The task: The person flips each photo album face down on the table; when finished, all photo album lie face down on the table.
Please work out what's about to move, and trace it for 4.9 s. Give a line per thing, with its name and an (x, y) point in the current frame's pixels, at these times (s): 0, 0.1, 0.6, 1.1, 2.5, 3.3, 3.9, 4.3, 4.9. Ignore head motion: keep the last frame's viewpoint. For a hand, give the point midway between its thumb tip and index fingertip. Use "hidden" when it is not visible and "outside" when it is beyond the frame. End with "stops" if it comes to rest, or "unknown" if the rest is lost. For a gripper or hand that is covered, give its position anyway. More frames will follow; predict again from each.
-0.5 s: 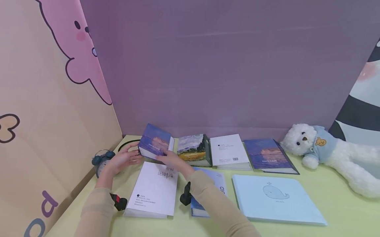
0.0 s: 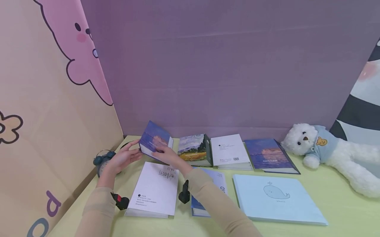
left hand: (148, 144) (149, 142) (150, 141) (152, 141) (154, 156) (154, 158) (155, 159) (153, 156) (153, 153)
right hand: (162, 147) (161, 145) (160, 144) (164, 135) (172, 140) (176, 146) (169, 153) (172, 151) (184, 143)

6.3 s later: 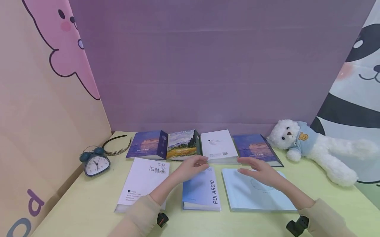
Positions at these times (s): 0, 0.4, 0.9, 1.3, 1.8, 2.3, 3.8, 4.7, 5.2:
light blue whale photo album: (261, 190) (261, 190) (261, 190) (263, 190) (263, 189) (264, 189) (264, 186) (254, 164) (256, 162)
left hand: (216, 160) (230, 170) (235, 183) (236, 182) (234, 177) (235, 175) (242, 168) (249, 172) (246, 168)
right hand: (244, 163) (252, 174) (249, 189) (247, 197) (249, 191) (251, 192) (254, 177) (268, 150) (280, 148)

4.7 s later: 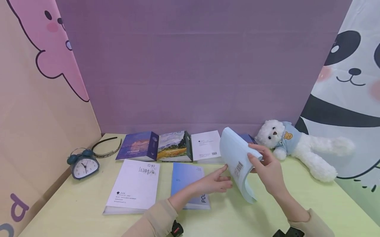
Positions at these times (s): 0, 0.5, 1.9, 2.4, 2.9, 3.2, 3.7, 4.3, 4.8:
light blue whale photo album: (240, 163) (242, 161) (249, 183) stops
left hand: (236, 170) (234, 166) (234, 182) (236, 185) (236, 183) (236, 183) (236, 182) (234, 180) (221, 172)
right hand: (254, 149) (264, 147) (279, 175) (271, 185) (270, 182) (270, 182) (269, 183) (269, 181) (248, 169)

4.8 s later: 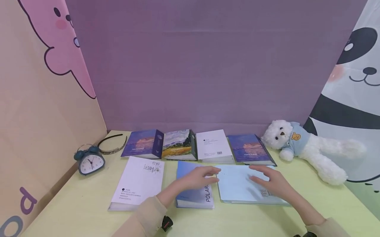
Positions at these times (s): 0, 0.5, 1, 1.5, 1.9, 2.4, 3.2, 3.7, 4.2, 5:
blue Polaroid photo album: (194, 184) (194, 184) (194, 184) (193, 185) (193, 185) (190, 181) (182, 177) (180, 174) (183, 171) (197, 172)
left hand: (226, 172) (201, 162) (186, 166) (185, 175) (185, 176) (182, 170) (176, 164) (175, 162) (180, 160) (194, 170)
right hand: (254, 169) (226, 168) (209, 178) (206, 185) (206, 187) (203, 184) (189, 174) (188, 167) (192, 162) (203, 160)

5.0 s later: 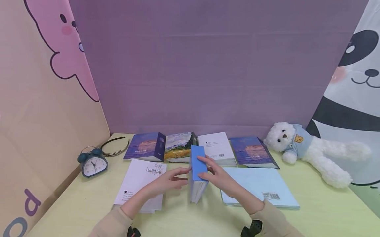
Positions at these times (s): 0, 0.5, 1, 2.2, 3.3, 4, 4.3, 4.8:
blue Polaroid photo album: (199, 174) (200, 178) (194, 182) stops
left hand: (197, 172) (198, 180) (192, 178) (191, 179) (186, 176) (165, 168) (155, 166) (142, 166)
right hand: (205, 162) (211, 164) (213, 174) (212, 176) (212, 172) (189, 172) (178, 174) (162, 178)

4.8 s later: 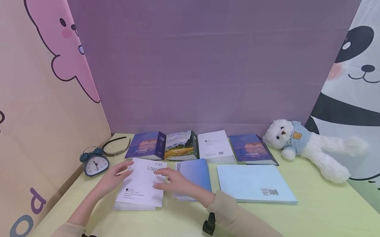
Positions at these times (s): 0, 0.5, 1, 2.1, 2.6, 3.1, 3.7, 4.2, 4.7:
white photo album with handwritten title: (142, 184) (141, 184) (141, 184) (143, 184) (142, 182) (136, 180) (131, 178) (128, 176) (127, 174)
left hand: (143, 164) (138, 174) (138, 175) (138, 180) (138, 177) (130, 173) (127, 168) (126, 162) (127, 158)
right hand: (163, 176) (157, 183) (156, 191) (166, 188) (164, 186) (154, 182) (140, 175) (137, 171) (140, 166)

